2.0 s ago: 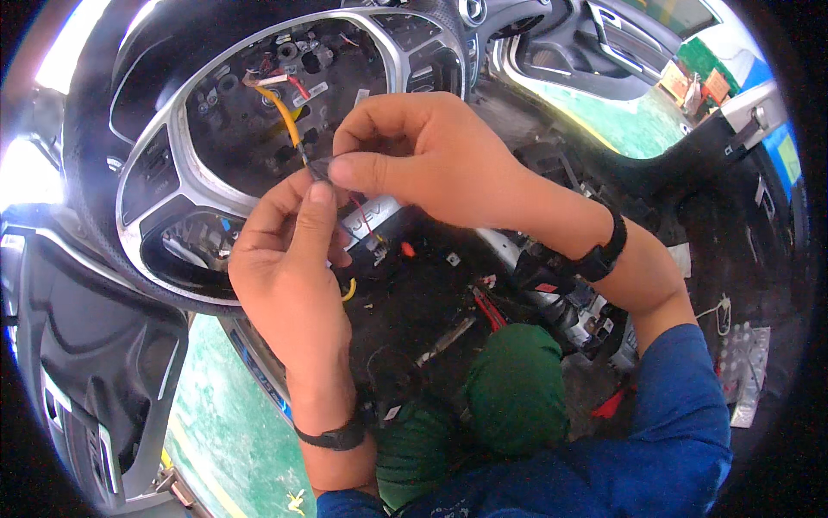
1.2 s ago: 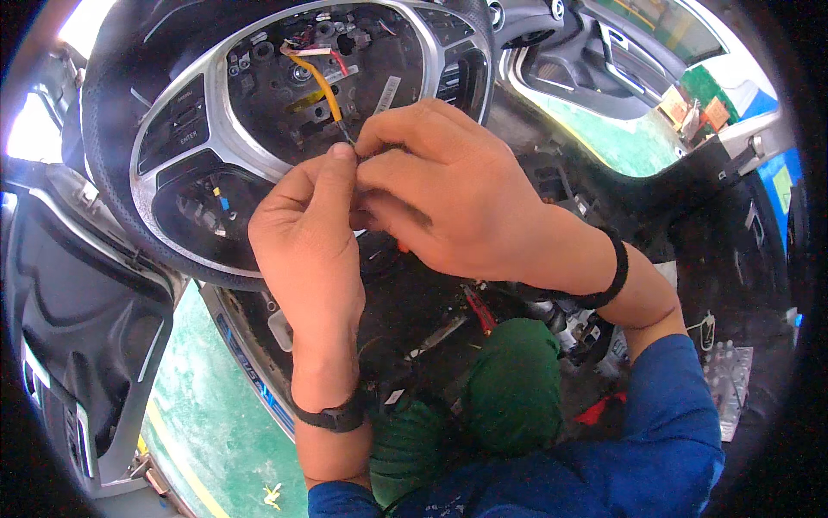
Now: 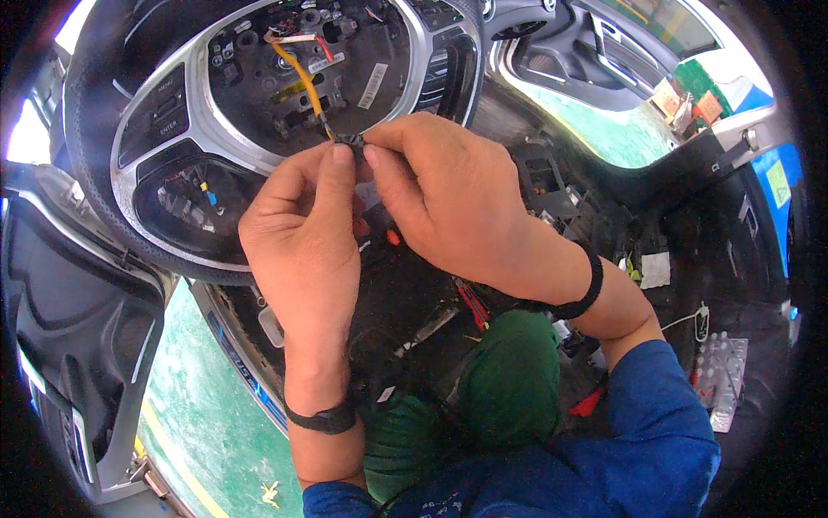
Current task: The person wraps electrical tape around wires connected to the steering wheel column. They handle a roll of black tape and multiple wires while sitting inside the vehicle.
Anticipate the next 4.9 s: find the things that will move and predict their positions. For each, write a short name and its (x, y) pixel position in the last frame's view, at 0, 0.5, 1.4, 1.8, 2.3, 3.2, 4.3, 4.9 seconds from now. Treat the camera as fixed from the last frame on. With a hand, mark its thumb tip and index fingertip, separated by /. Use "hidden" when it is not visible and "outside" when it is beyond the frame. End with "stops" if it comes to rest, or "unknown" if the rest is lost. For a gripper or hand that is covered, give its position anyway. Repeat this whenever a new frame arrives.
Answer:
yellow-sleeved wire bundle with red and blue leads: (330, 132) (333, 123) (311, 122) (311, 123) (318, 118) (317, 122) (320, 124) (335, 119)
left hand: (339, 151)/(350, 154) (345, 145)/(348, 148) (299, 138)/(329, 138) (313, 139)/(328, 136) (316, 137)/(333, 135) (305, 138)/(328, 135) (326, 150)/(349, 158) (383, 192)/(383, 204)
right hand: (376, 169)/(385, 151) (375, 162)/(389, 148) (386, 139)/(382, 143) (353, 161)/(357, 160) (369, 154)/(361, 152) (337, 155)/(341, 175) (336, 136)/(331, 151) (335, 142)/(342, 163)

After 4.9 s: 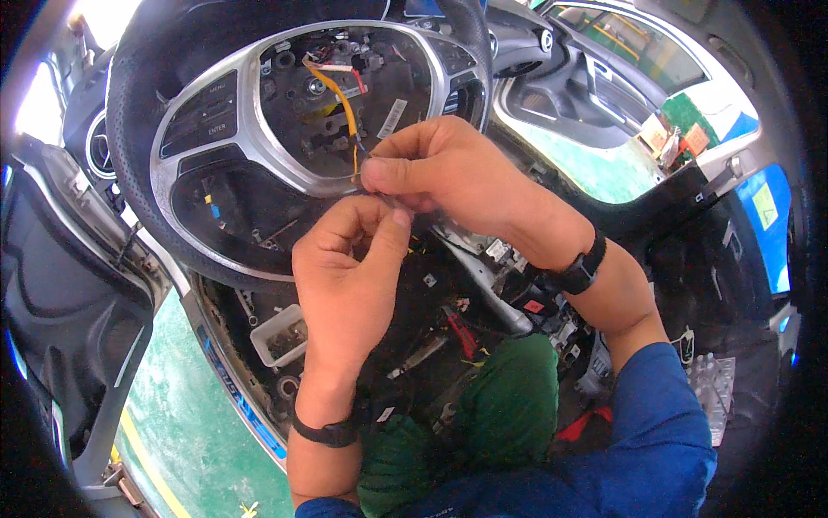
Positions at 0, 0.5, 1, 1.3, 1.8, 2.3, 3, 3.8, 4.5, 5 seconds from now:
yellow-sleeved wire bundle with red and blue leads: (358, 146) (376, 143) (374, 151) (370, 153) (368, 162) (351, 177) (363, 163) (385, 167) stops
roll of black electrical tape: (288, 387) (288, 387) (288, 387) (288, 387) (288, 387) (288, 387) (288, 387) (288, 387) (305, 361) (440, 337)
left hand: (401, 215)/(399, 227) (410, 221)/(403, 230) (414, 229)/(404, 243) (413, 237)/(403, 247) (412, 250)/(405, 253) (378, 252)/(383, 256) (356, 246)/(368, 249) (273, 341)/(279, 343) (301, 385)/(293, 374) (365, 360)/(357, 326)
right hand: (365, 167)/(364, 187) (386, 169)/(379, 191) (391, 172)/(370, 180) (395, 165)/(373, 193) (387, 164)/(367, 204) (377, 174)/(359, 197) (389, 175)/(364, 173) (542, 176)/(532, 147) (413, 308)/(406, 297) (420, 371)/(404, 338)

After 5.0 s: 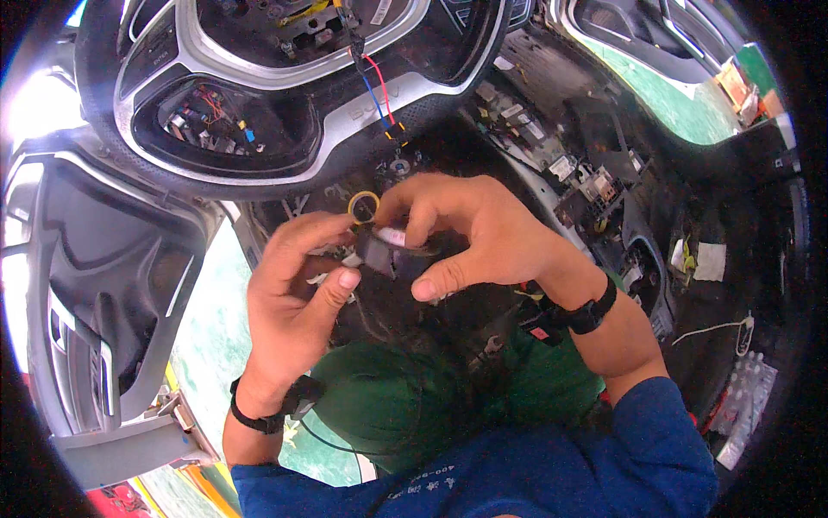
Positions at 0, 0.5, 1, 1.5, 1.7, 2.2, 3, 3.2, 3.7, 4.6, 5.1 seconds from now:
roll of black electrical tape: (393, 253) (383, 240) (379, 248) (397, 243) (393, 234) (431, 166) (484, 179) (485, 182) (469, 187) (484, 201) (482, 211)
left hand: (359, 277)/(350, 236) (354, 272)/(341, 254) (326, 262)/(326, 257) (239, 241)/(248, 238) (238, 246)/(248, 240) (277, 265)/(297, 261) (431, 224)/(425, 180) (430, 221)/(421, 185) (407, 214)/(399, 204) (405, 215)/(393, 195) (406, 221)/(402, 210)
right hand: (420, 298)/(405, 254) (392, 285)/(416, 242) (392, 302)/(409, 258) (446, 289)/(430, 236) (451, 258)/(413, 215) (499, 152)/(453, 152) (493, 181)/(451, 127) (456, 246)/(459, 153) (445, 232)/(454, 180) (452, 200)/(445, 180) (436, 218)/(441, 197)

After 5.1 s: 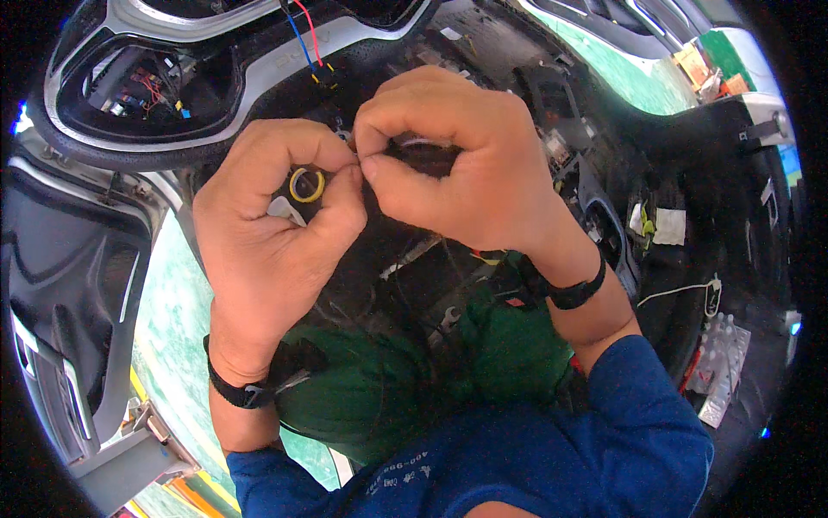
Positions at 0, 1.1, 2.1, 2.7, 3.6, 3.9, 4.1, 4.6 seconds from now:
yellow-sleeved wire bundle with red and blue leads: (298, 18) (298, 18) (298, 18) (298, 18) outside outside outside outside
roll of black electrical tape: (424, 149) (413, 147) hidden (422, 191) stops
strip of black tape: hidden (349, 173) (276, 193) (185, 22) (276, 8) outside outside outside
left hand: (340, 176)/(333, 162) (321, 152)/(325, 129) (225, 209)/(208, 163) (180, 37)/(171, 13) (262, 15)/outside (281, 6)/outside (286, 9)/outside outside
right hand: (373, 167)/(377, 144) (392, 116)/(385, 120) (389, 191)/(389, 183) (393, 57)/(393, 72) (306, 22)/(285, 24) (319, 0)/(300, 10) outside/(301, 14) outside

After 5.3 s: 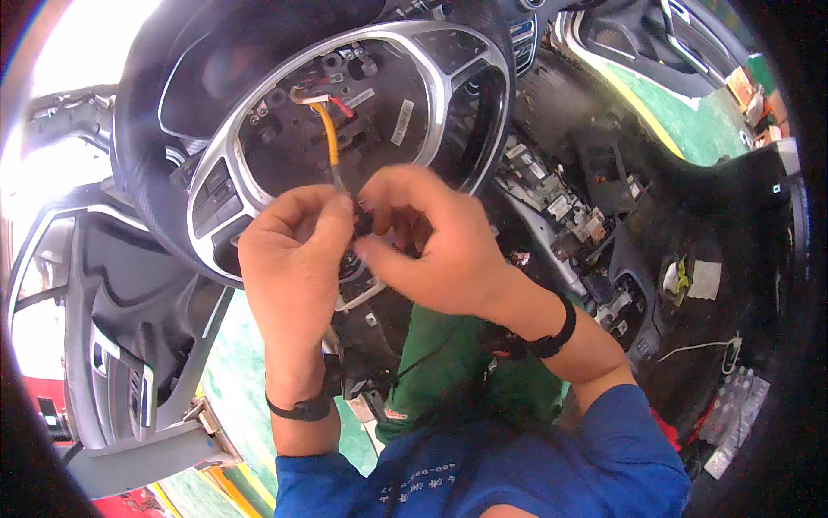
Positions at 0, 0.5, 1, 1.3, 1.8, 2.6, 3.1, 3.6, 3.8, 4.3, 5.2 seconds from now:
yellow-sleeved wire bundle with red and blue leads: (339, 181) (325, 183) (322, 183) (322, 187) (332, 183) (350, 172) (339, 177) (343, 156) (348, 154) (350, 159) (345, 163)
strip of black tape: (362, 220) (338, 217) (338, 214) (341, 211) (354, 218) (364, 178) (362, 193) (366, 203) (382, 208) (360, 187) (358, 197)
left hand: (342, 199)/(344, 202) (318, 197)/(332, 193) (314, 197)/(327, 189) (317, 197)/(325, 196) (338, 195)/(338, 202) (330, 178)/(357, 158) (349, 194)/(349, 178) (364, 198)/(357, 174) (380, 208)/(366, 183) (344, 190)/(345, 180) (344, 194)/(348, 195)
right hand: (374, 231)/(375, 200) (365, 222)/(365, 203) (389, 188)/(381, 175) (373, 213)/(364, 199) (368, 213)/(372, 209) (373, 184)/(386, 182) (345, 179)/(362, 196) (361, 173)/(355, 163) (357, 179)/(359, 165) (364, 178)/(357, 166) (352, 178)/(347, 175)

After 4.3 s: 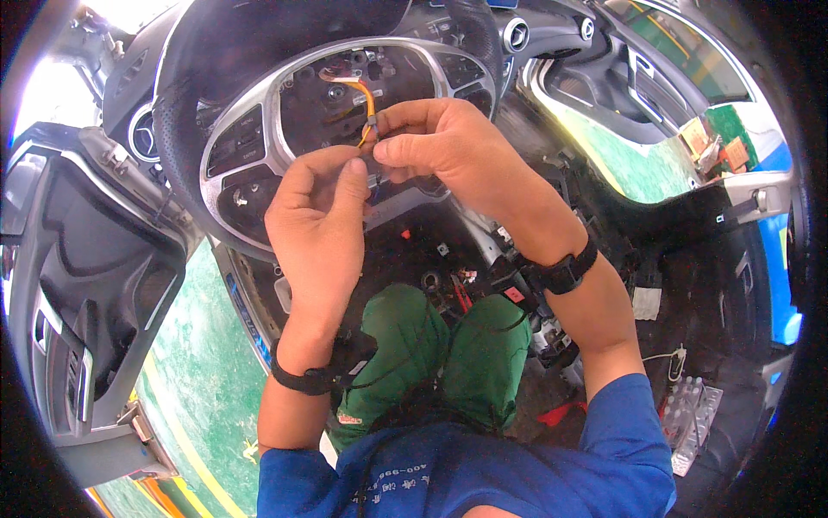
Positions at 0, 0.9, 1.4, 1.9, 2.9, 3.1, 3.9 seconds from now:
yellow-sleeved wire bundle with red and blue leads: (369, 135) (361, 139) (358, 136) (349, 135) (352, 141) (352, 147) (360, 149)
strip of black tape: (371, 161) (365, 171) (362, 168) (352, 165) (368, 166) (373, 162) (368, 175)
left hand: (357, 161)/(356, 155) (353, 166)/(351, 171) (351, 165)/(350, 167) (343, 163)/(344, 165) (346, 167)/(353, 173) (351, 177)/(352, 176) (350, 168)/(359, 170)
right hand: (381, 150)/(370, 144) (369, 151)/(360, 150) (369, 150)/(360, 141) (358, 153)/(347, 143) (390, 159)/(393, 151) (389, 157)/(412, 145) (388, 139)/(392, 149)

